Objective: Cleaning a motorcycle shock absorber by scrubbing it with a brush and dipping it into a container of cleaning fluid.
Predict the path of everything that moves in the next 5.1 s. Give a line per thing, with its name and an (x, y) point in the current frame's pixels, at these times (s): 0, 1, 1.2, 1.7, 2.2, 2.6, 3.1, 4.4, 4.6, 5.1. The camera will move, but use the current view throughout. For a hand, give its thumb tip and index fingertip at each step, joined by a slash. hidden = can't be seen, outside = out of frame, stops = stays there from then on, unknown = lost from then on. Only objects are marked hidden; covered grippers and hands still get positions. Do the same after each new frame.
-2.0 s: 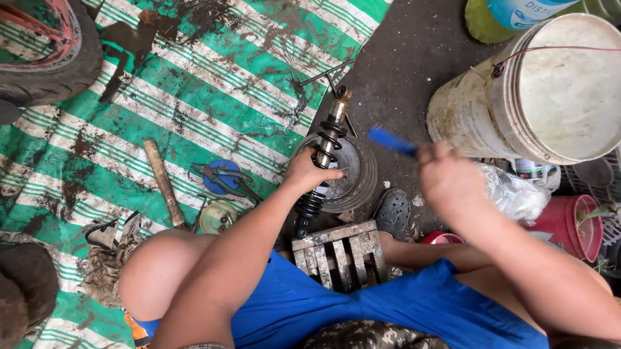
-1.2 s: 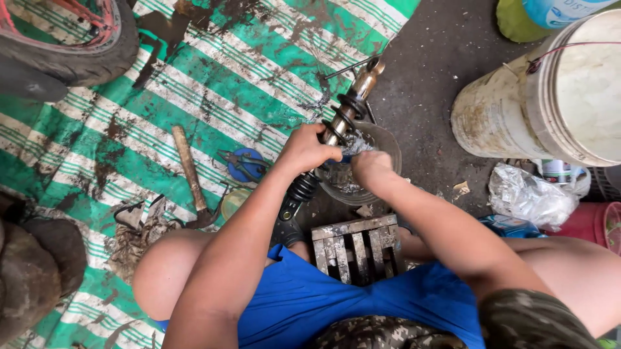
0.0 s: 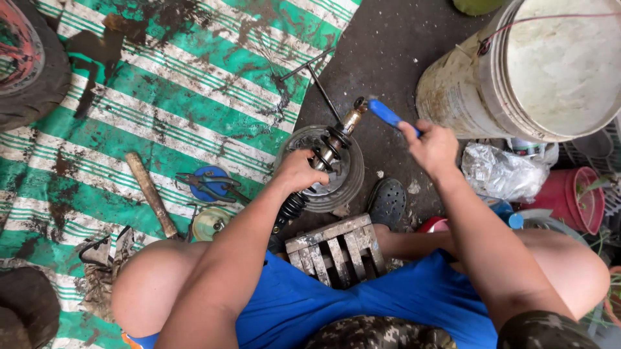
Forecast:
blue scrub brush: (398, 122) (399, 119) (352, 123) (380, 101) (403, 89) (404, 90) (373, 96) (362, 109) (398, 81) (356, 117)
right hand: (401, 125)/(416, 143) (401, 123)/(423, 137) (362, 124)/(386, 127) (385, 104)/(412, 107) (411, 89)/(430, 95) (408, 90)/(434, 88) (380, 95)/(405, 102) (365, 118)/(397, 107) (401, 88)/(433, 70) (356, 121)/(382, 112)

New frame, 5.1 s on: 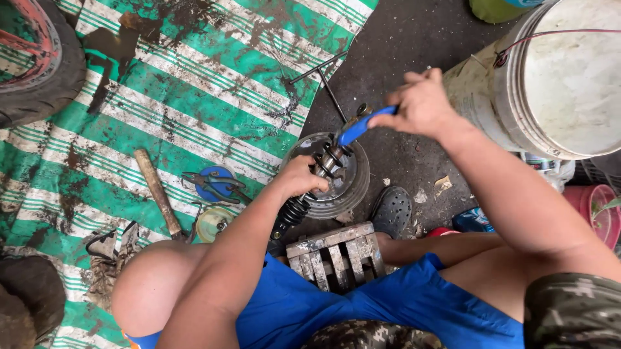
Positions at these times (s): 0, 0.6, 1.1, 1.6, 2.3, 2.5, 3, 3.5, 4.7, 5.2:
blue scrub brush: (368, 121) (423, 76) (363, 118) (375, 111) (363, 125) (405, 85) (372, 118) (375, 110) (391, 108) (416, 121)
left hand: (326, 190)/(322, 177) (324, 190)/(320, 178) (323, 190)/(320, 179) (322, 189)/(319, 178) (322, 190)/(317, 180) (322, 191)/(319, 180) (321, 192)/(317, 180) (320, 191)/(319, 177) (332, 189)/(324, 157) (327, 191)/(316, 153)
right hand: (367, 126)/(395, 117) (423, 84)/(457, 63) (368, 129)/(385, 103) (378, 115)/(409, 99) (363, 129)/(387, 105) (408, 90)/(448, 75) (374, 125)/(401, 102) (377, 115)/(408, 96) (406, 123)/(409, 119) (438, 132)/(440, 121)

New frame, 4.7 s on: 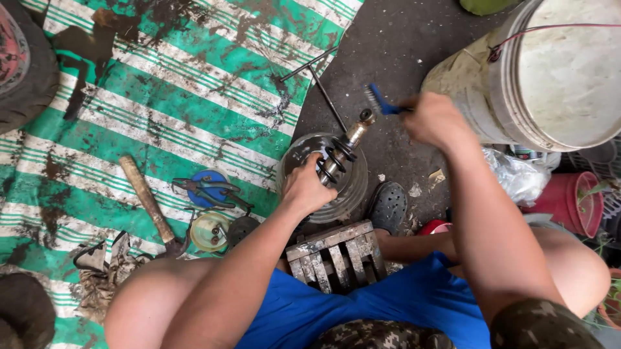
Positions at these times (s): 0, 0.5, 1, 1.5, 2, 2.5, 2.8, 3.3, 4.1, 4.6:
blue scrub brush: (391, 109) (420, 122) (418, 129) (386, 107) (392, 105) (404, 136) (417, 102) (390, 131) (389, 127) (410, 165)
left hand: (333, 192)/(322, 159) (328, 194)/(315, 156) (329, 194)/(314, 154) (335, 191)/(324, 160) (331, 189)/(321, 159) (331, 189)/(321, 160) (330, 187)/(320, 158) (331, 187)/(321, 158) (333, 190)/(327, 163) (334, 188)/(324, 173)
right hand: (408, 124)/(409, 119) (443, 133)/(443, 122) (450, 141)/(447, 127) (400, 114)/(402, 109) (409, 111)/(408, 105) (425, 151)/(421, 143) (420, 142)/(423, 111) (385, 165)/(394, 135) (397, 159)/(396, 133) (430, 214)/(425, 181)

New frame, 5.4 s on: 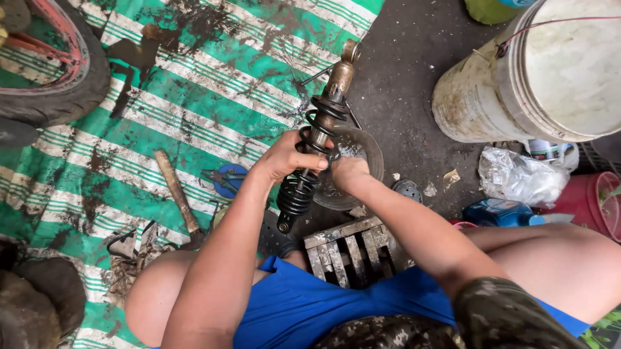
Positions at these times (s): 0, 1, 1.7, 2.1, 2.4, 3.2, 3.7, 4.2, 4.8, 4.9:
coil-spring shock absorber: (317, 138) (326, 159) (327, 159) (326, 160) (327, 160) (329, 160) (326, 161) (326, 160) (324, 164) (325, 165)
blue scrub brush: hidden (395, 122) (369, 112) (377, 115) (369, 109) (392, 124) (368, 114) (374, 126) (402, 139) (383, 122)
left hand: (326, 167)/(328, 148) (333, 181)/(323, 172) (336, 180)/(324, 168) (334, 180)/(326, 166) (334, 180)/(327, 169) (335, 182)/(326, 171) (332, 181)/(325, 171) (331, 180)/(325, 171) stops
right hand: (340, 167)/(342, 174) (406, 131)/(413, 142) (382, 119)/(387, 133) (387, 121)/(391, 134) (379, 113)/(386, 126) (400, 129)/(406, 139) (373, 119)/(379, 131) (377, 129)/(387, 142) (408, 143)/(418, 155) (387, 124)/(400, 138)

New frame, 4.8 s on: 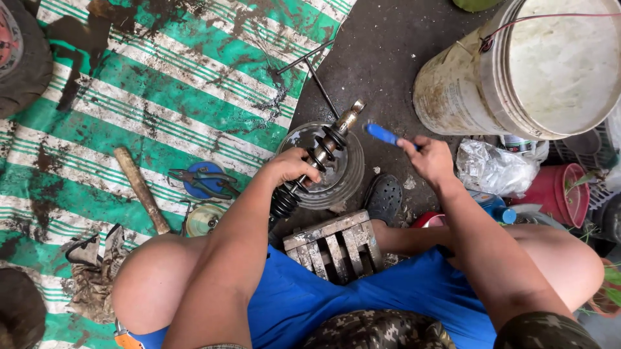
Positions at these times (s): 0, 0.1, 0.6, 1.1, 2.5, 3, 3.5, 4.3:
blue scrub brush: (394, 140) (376, 122) (354, 115) (356, 123) (419, 134) (410, 127) (393, 124) (414, 123)
left hand: (317, 179)/(315, 165) (318, 180)/(315, 166) (317, 178)/(317, 164) (316, 175)/(317, 157) (327, 180)/(316, 150) stops
right hand: (400, 144)/(410, 156) (380, 124)/(393, 139) (362, 119)/(372, 133) (363, 126)/(375, 140) (422, 133)/(439, 142) (413, 126)/(432, 136) (396, 123)/(417, 135) (416, 121)/(436, 133)

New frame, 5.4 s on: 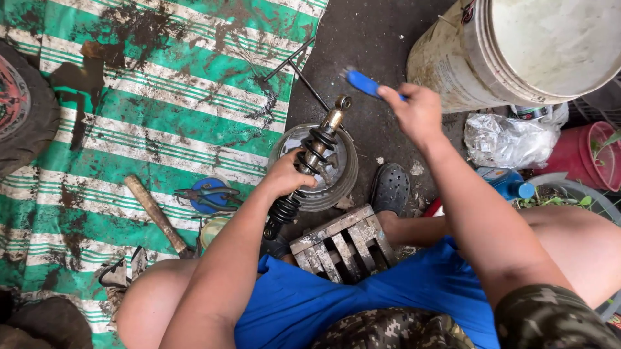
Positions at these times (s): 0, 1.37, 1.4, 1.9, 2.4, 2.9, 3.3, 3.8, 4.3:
coil-spring shock absorber: (307, 168) (285, 158) (286, 161) (299, 171) stops
blue scrub brush: (376, 90) (306, 152) (315, 152) (357, 113) (353, 102) (345, 106) (350, 109) (378, 103) (368, 98)
left hand: (312, 185)/(306, 159) (293, 177)/(294, 160) (296, 176)/(296, 159) (312, 185)/(306, 166) stops
right hand: (378, 92)/(391, 107) (326, 155)/(328, 160) (334, 152)/(337, 160) (370, 115)/(369, 113) (364, 104)/(366, 106) (350, 106)/(355, 108) (356, 112)/(358, 117) (383, 107)/(388, 115) (374, 103)/(378, 110)

